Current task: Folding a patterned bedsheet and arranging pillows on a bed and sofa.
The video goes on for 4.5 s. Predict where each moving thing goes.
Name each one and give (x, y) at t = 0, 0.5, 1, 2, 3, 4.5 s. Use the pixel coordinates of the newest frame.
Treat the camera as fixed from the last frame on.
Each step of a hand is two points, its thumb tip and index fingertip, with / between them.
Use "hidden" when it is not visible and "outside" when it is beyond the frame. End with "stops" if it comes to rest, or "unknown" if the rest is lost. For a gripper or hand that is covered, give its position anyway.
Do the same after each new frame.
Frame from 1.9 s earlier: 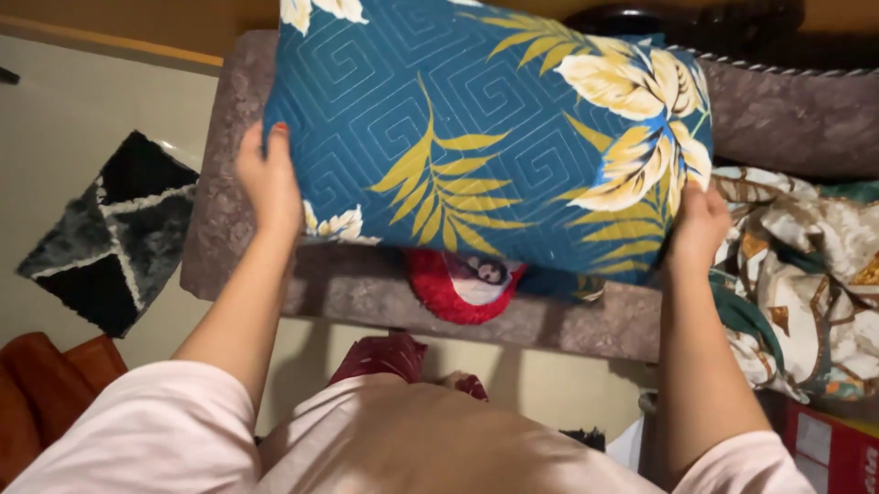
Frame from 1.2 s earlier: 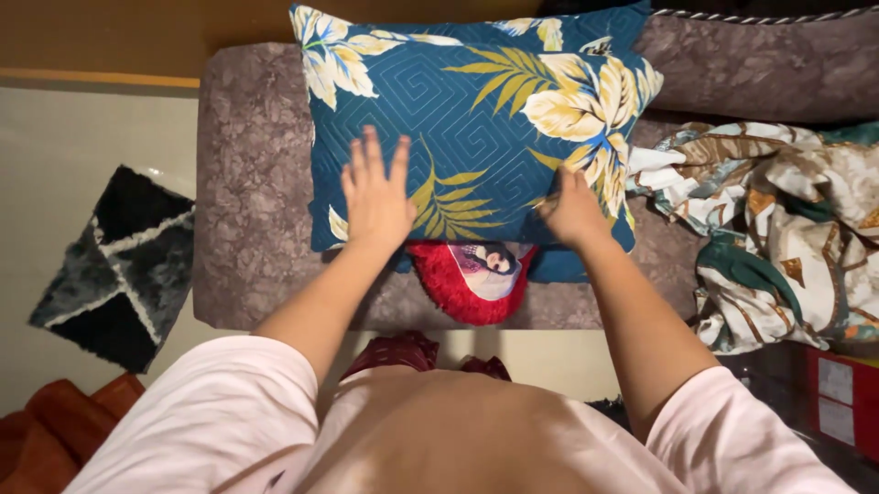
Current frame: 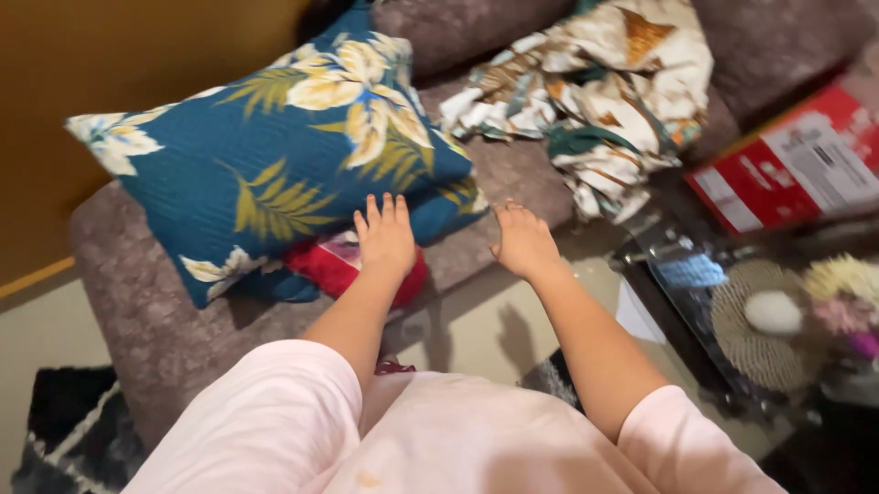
left hand: (401, 228)/(395, 194) (563, 313)/(577, 265) (704, 407)/(737, 380) outside outside outside
right hand: (493, 249)/(499, 205) (636, 357)/(665, 321) outside/(791, 485) outside outside outside

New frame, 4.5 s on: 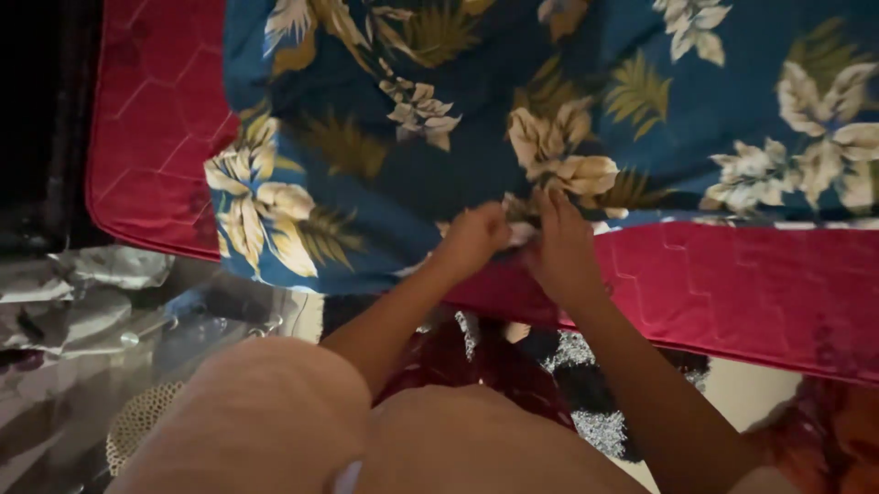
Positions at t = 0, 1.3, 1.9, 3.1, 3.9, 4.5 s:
blue floral bedsheet: (536, 117) (735, 56) (713, 42) (770, 85) (762, 77) (762, 93)
left hand: (508, 230)/(495, 228) (427, 199)/(431, 179) (226, 149)/(196, 132) (539, 128)/(544, 122) (647, 234)/(629, 200) (666, 303)/(665, 207)
right hand: (526, 253)/(537, 195) (852, 184)/outside outside outside/(874, 207) (772, 218)/(800, 198) (766, 217)/(770, 203)

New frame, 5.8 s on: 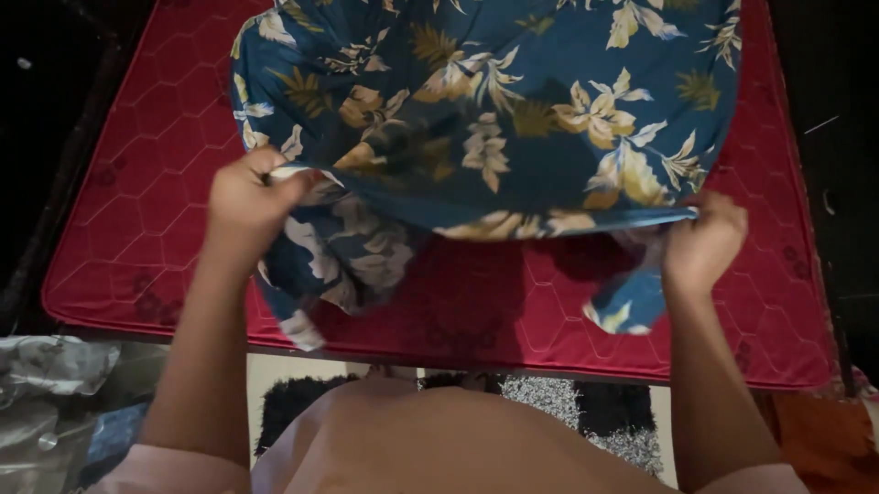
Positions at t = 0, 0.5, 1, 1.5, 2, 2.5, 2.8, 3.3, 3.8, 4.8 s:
blue floral bedsheet: (488, 130) (474, 136) (443, 126) (420, 121) (436, 140) (476, 184) (504, 182) (513, 169) (462, 134) (440, 142)
left hand: (309, 175)/(300, 184) (498, 277)/(470, 213) (414, 200)/(424, 176) (430, 171)/(430, 160) (393, 173)/(390, 169) (411, 208)/(397, 212) (486, 207)/(478, 208) (496, 181)/(493, 173) (450, 223)/(439, 219) (379, 148)/(402, 166)
right hand: (689, 213)/(684, 205) (518, 226)/(502, 209) (526, 227)/(530, 208) (441, 262)/(464, 191) (528, 243)/(527, 225) (603, 407)/(605, 376) (605, 415)/(605, 384) (588, 327)/(578, 305) (505, 164)/(522, 166) (431, 311)/(431, 294)

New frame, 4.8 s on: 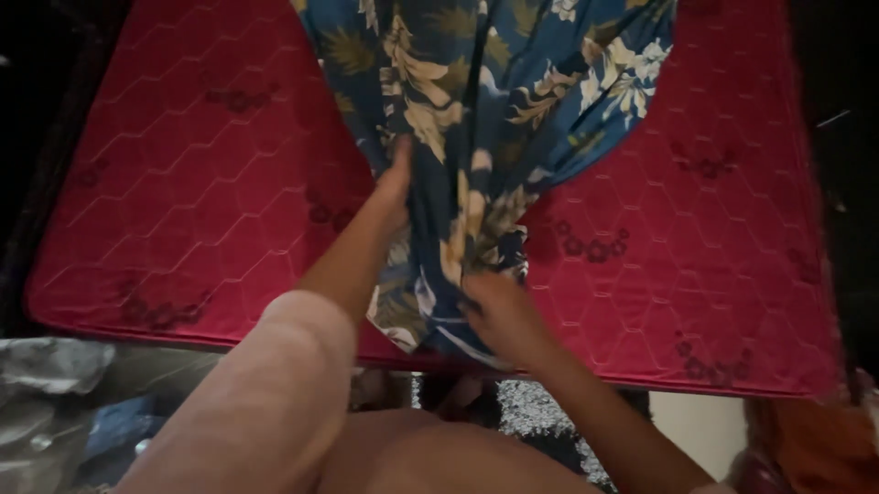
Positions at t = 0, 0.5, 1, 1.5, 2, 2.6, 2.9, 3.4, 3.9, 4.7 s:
blue floral bedsheet: (474, 137) (489, 157) (491, 150) (493, 144) (490, 149) (477, 195) (458, 210) (475, 234) (456, 241) (458, 220)
left hand: (409, 143)/(431, 160) (503, 197)/(497, 177) (510, 307)/(516, 298) (388, 277)/(397, 281) (466, 197)/(457, 201) (508, 299)/(528, 275) (413, 306)/(429, 302) (447, 284)/(434, 284) (400, 254)/(349, 258) (412, 258)/(406, 258)
right hand: (466, 310)/(466, 293) (535, 236)/(558, 217) (517, 198)/(509, 198) (512, 216)/(508, 200) (494, 312)/(481, 283) (512, 191)/(508, 193) (470, 240)/(463, 223) (495, 357)/(495, 337) (514, 253)/(541, 237) (479, 241)/(474, 220)

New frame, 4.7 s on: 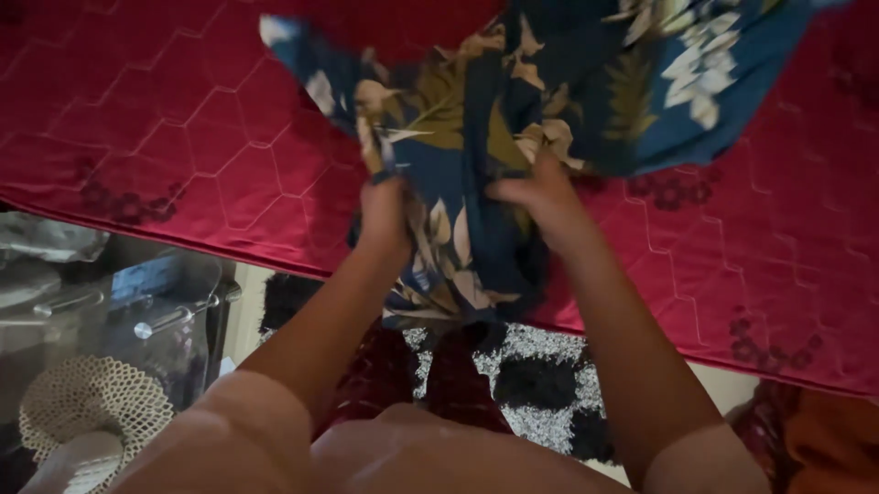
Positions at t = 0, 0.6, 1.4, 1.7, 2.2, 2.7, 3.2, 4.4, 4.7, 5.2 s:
blue floral bedsheet: (474, 151) (490, 123) (496, 110) (494, 124) (498, 122) (447, 167) (442, 157) (413, 310) (422, 297) (316, 475)
left hand: (408, 192)/(401, 192) (436, 93)/(420, 71) (349, 116)/(286, 132) (371, 140)/(322, 136) (418, 124)/(415, 126) (405, 177)/(419, 170) (398, 145)/(420, 135) (364, 451)/(323, 396) (378, 420)/(334, 374) outside
right hand: (496, 191)/(495, 155) (573, 104)/(599, 74) (619, 104)/(660, 93) (629, 117)/(659, 114) (606, 123)/(619, 120) (601, 139)/(610, 133) (596, 143)/(596, 132) (441, 243)/(427, 240) (450, 248)/(435, 249) (304, 427)/(306, 429)

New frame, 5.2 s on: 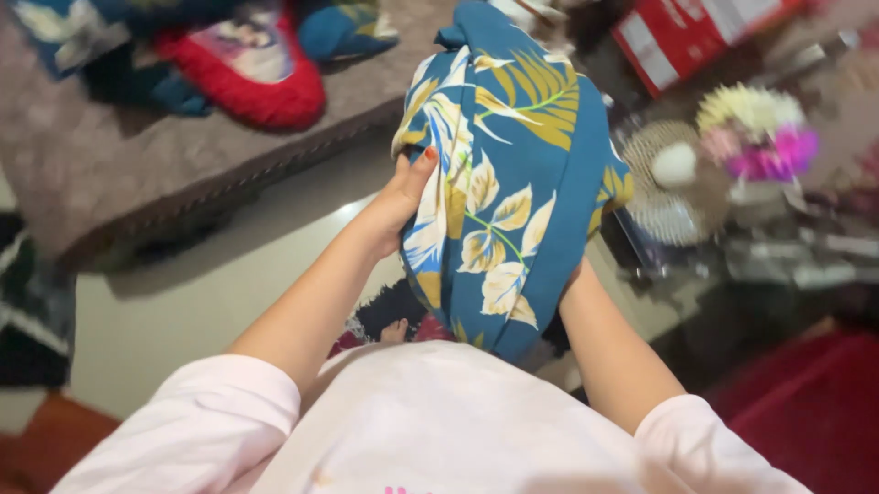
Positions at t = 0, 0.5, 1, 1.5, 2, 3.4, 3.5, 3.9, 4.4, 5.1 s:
blue floral bedsheet: (508, 185) (221, 183) (104, 289) (35, 332) (5, 337) outside outside outside stops
left hand: (429, 151)/(417, 149) (104, 231)/(109, 230) outside/(8, 348) outside outside outside outside outside (90, 166)/(66, 140) (184, 68)/(175, 58)
right hand: (512, 180)/(495, 177) (199, 148)/(194, 167) (48, 257)/(53, 279) outside outside outside outside (25, 227)/(23, 189) (148, 141)/(156, 105) (226, 49)/(240, 21)

